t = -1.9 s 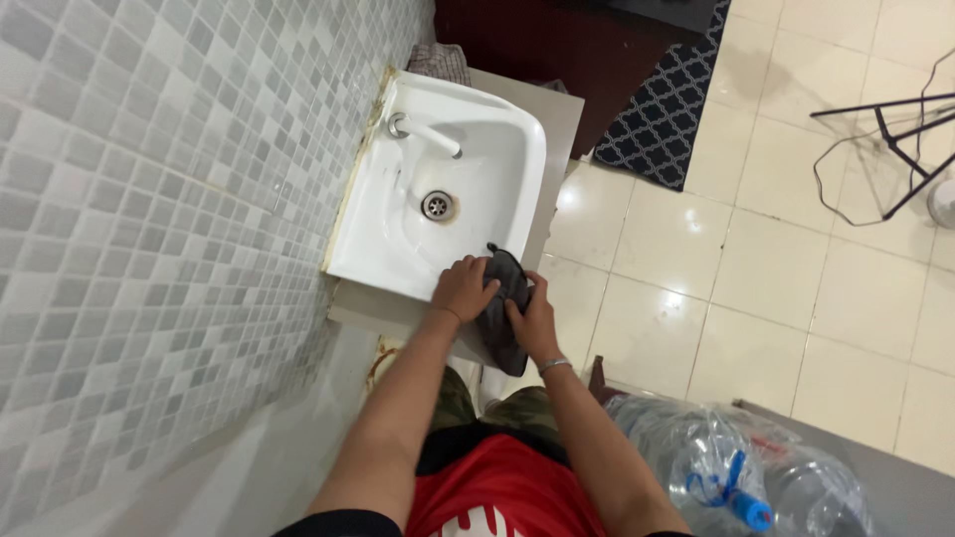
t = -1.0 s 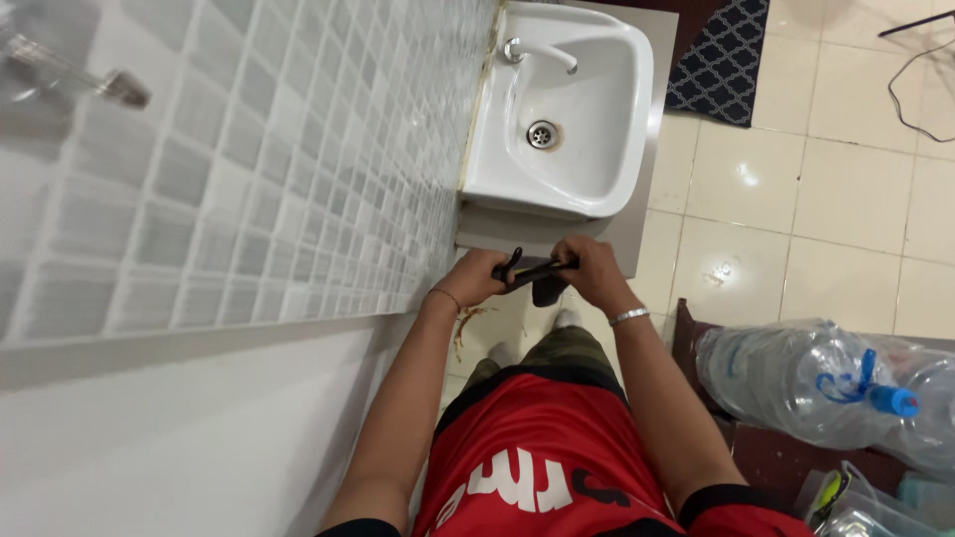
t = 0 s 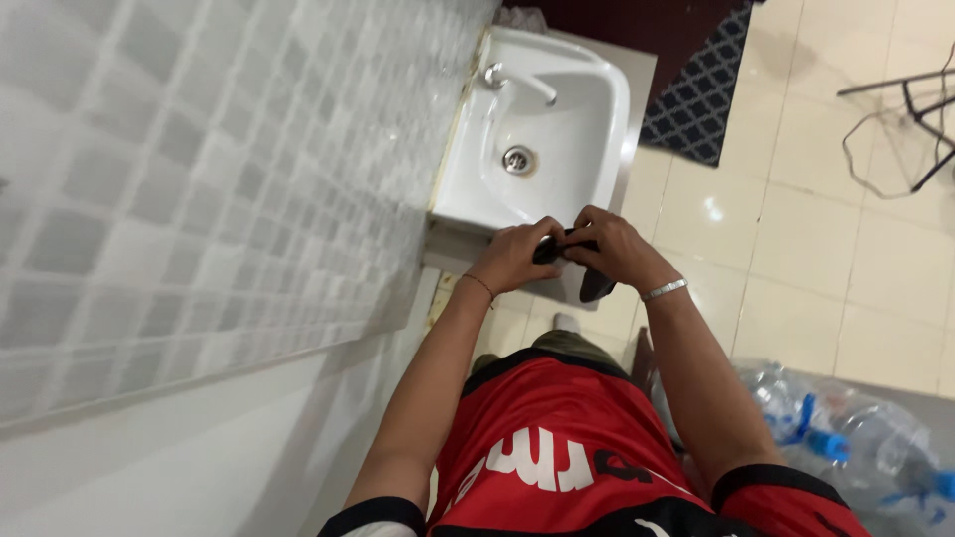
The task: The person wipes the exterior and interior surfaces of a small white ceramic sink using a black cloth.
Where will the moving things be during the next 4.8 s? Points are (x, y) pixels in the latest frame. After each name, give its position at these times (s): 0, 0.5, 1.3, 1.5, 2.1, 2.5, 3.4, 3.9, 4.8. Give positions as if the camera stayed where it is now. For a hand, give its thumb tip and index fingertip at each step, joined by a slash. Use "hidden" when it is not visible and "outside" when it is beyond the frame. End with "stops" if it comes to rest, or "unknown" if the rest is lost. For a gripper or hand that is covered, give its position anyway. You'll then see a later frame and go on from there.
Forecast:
black cleaning cloth: (579, 254) (628, 203) (558, 205) (558, 204) (513, 187) (519, 213) (472, 205) (507, 219) (603, 207)
left hand: (560, 276)/(556, 240) (600, 237)/(589, 236) (477, 228)/(453, 214) (545, 228)/(532, 208) (519, 198)/(502, 179) (533, 253)/(515, 223) (438, 323)/(433, 308) (461, 312)/(455, 299) (534, 294)/(524, 281)
right hand: (570, 256)/(564, 242) (656, 191)/(650, 179) (580, 148)/(568, 116) (590, 190)/(572, 165) (641, 224)/(629, 203) (599, 256)/(589, 237) (473, 225)/(458, 169) (511, 237)/(491, 204) (625, 227)/(583, 204)

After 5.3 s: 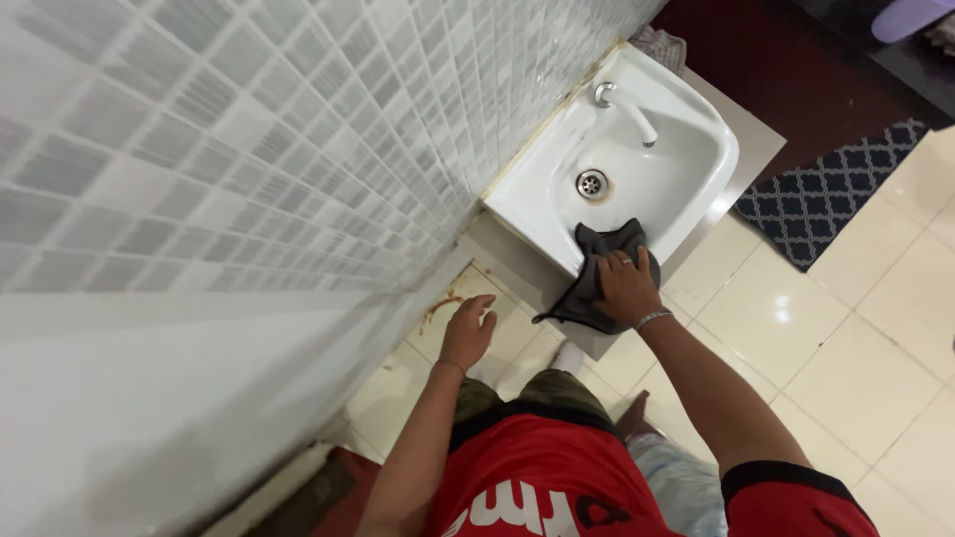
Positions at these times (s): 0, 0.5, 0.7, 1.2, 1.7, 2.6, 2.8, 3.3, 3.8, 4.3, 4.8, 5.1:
black cleaning cloth: (601, 277) (559, 243) (540, 229) (526, 206) (534, 190) (623, 283) (645, 277) (716, 206) (695, 225) (607, 256) (534, 216) (533, 188)
left hand: (492, 314)/(493, 298) (453, 287)/(459, 271) (451, 282)/(456, 265) (468, 268)/(469, 253) (482, 287)/(483, 270) (535, 382)/(536, 363) (555, 364)/(553, 346) (610, 327)/(603, 312) (589, 356)/(583, 344) (493, 392)/(490, 377) (458, 370)/(457, 358) (450, 327)/(454, 315)
right hand: (596, 306)/(600, 257) (544, 253)/(579, 215) (523, 238)/(564, 198) (519, 195)/(560, 178) (527, 174)/(565, 163) (623, 307)/(633, 282) (647, 303)/(648, 266) (732, 229)/(697, 200) (706, 244)/(676, 220) (596, 279)/(596, 229) (516, 217)/(547, 176) (524, 177)/(575, 141)

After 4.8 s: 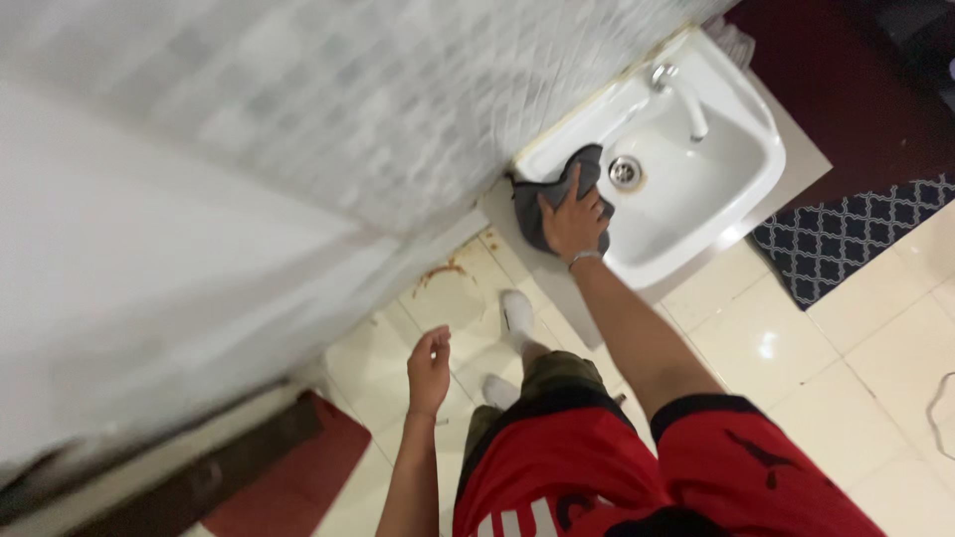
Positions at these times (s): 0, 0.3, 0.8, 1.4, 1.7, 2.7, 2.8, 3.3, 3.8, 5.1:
black cleaning cloth: (558, 201) (563, 172) (583, 149) (574, 268) (595, 287) (735, 235) (738, 230) (700, 247) (570, 264) (595, 271)
left hand: (443, 341)/(445, 329) (445, 295)/(452, 284) (475, 277)/(484, 267) (494, 304)/(491, 310) (528, 341)/(532, 341) (743, 252)/(749, 210) (752, 245)/(751, 203) (707, 266)/(738, 240) (556, 286)/(590, 273) (610, 287)/(623, 251)
right hand: (539, 198)/(581, 163) (557, 159)/(619, 133) (585, 141)/(647, 112) (548, 286)/(579, 244) (573, 296)/(605, 273) (718, 343)/(727, 339) (714, 348)/(722, 343) (642, 356)/(656, 351) (571, 344)/(587, 342) (666, 338)/(677, 332)

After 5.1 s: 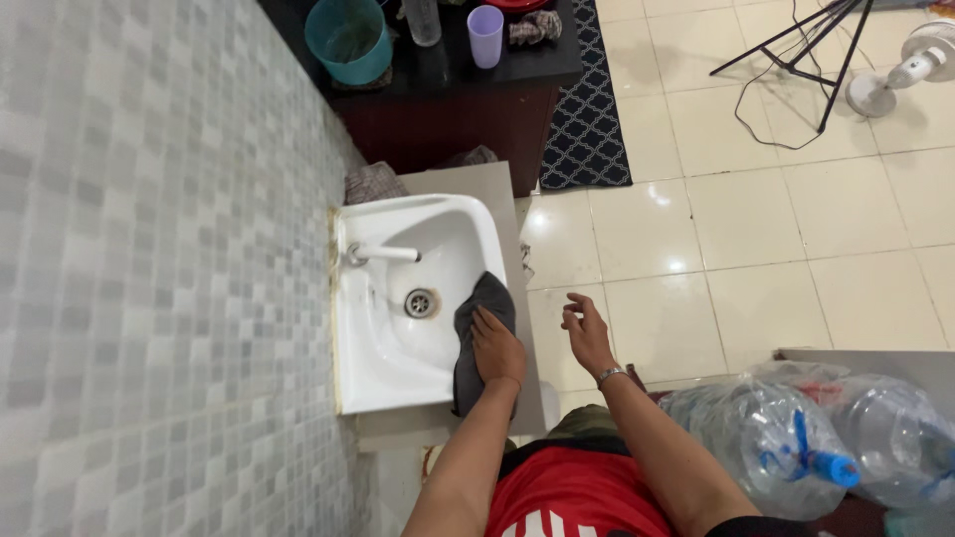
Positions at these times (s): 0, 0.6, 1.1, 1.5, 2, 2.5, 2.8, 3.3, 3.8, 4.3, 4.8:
black cleaning cloth: (483, 337) (502, 233) (506, 254) (495, 355) (391, 375) (482, 372) (498, 347) (510, 268) (507, 227) (514, 324) (436, 374)
left hand: (504, 331)/(479, 306) (524, 214)/(483, 203) (530, 250)/(517, 215) (516, 367)/(516, 332) (396, 390)/(387, 362) (497, 393)/(492, 357) (540, 347)/(514, 309) (520, 250)/(495, 223) (525, 208)/(492, 186) (531, 326)/(527, 290) (455, 379)/(442, 351)
right hand: (567, 311)/(569, 296) (577, 276)/(576, 267) (594, 336)/(594, 326) (577, 389)/(581, 375) (575, 444)/(579, 430) (593, 400)/(591, 388) (621, 345)/(616, 338) (649, 315)/(642, 313) (651, 325)/(642, 325) (608, 370)/(600, 369) (558, 407)/(559, 394)

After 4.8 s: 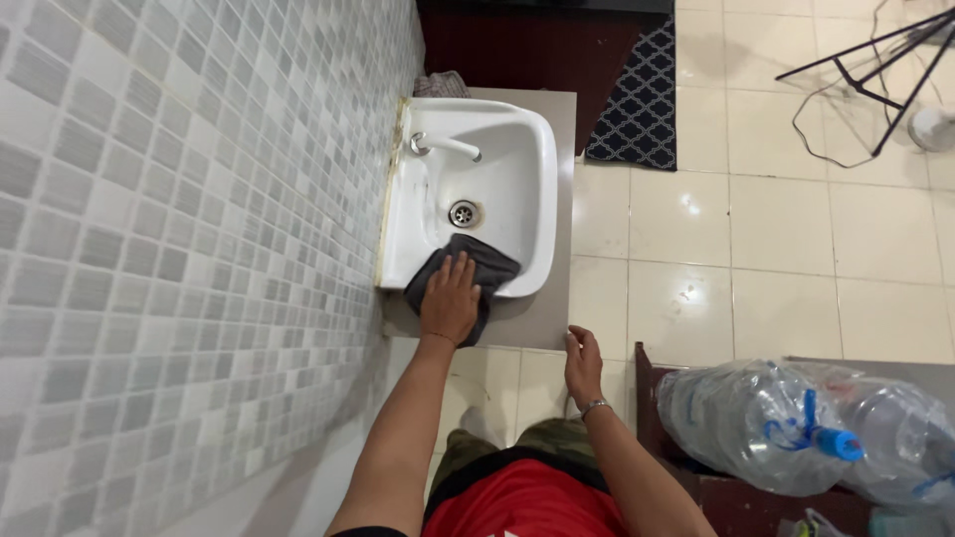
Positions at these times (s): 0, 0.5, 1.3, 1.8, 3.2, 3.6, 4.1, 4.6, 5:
black cleaning cloth: (460, 280) (417, 253) (417, 220) (430, 260) (532, 166) (520, 222) (488, 272) (508, 216) (514, 163)
left hand: (478, 289)/(469, 261) (443, 248)/(431, 215) (441, 208)/(437, 177) (469, 264)/(463, 253) (556, 173)/(551, 135) (560, 246)/(558, 206) (538, 281)/(528, 245) (542, 213)/(529, 172) (543, 150)/(524, 113)
right hand: (569, 337)/(570, 328) (554, 272)/(576, 262) (558, 261)/(573, 264) (555, 260)/(569, 262) (556, 257)/(570, 258) (554, 261)/(570, 253) (554, 268)/(566, 264) (545, 278)/(561, 266) (547, 268)/(560, 261)

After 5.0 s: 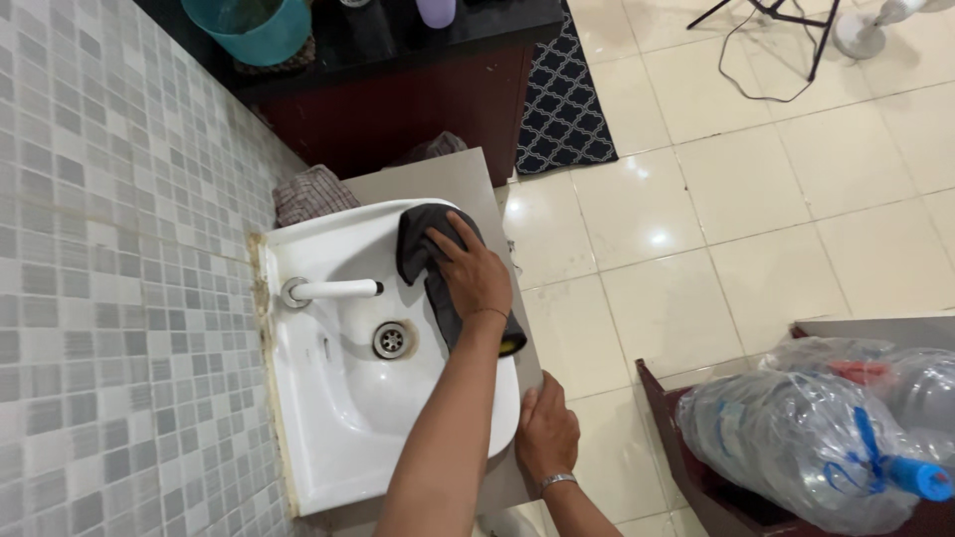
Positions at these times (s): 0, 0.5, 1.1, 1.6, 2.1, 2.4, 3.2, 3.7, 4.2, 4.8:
black cleaning cloth: (452, 276) (474, 290) (467, 373) (362, 418) (468, 338) (463, 268) (471, 283) (468, 384) (468, 377) (450, 268)
left hand: (482, 250)/(447, 215) (511, 290)/(496, 251) (514, 382)/(511, 341) (411, 397)/(403, 376) (517, 310)/(487, 271) (490, 231)/(460, 198) (512, 276)/(497, 237) (526, 389)/(520, 349) (537, 378)/(523, 331) (482, 256)/(472, 214)
right hand: (531, 390)/(543, 371) (530, 386)/(544, 363) (527, 359)/(541, 349) (530, 350)/(542, 347) (531, 370)/(548, 358) (539, 372)/(549, 365) (535, 372)/(547, 364) (516, 370)/(540, 356) (528, 371)/(546, 353) (526, 378)/(537, 361)

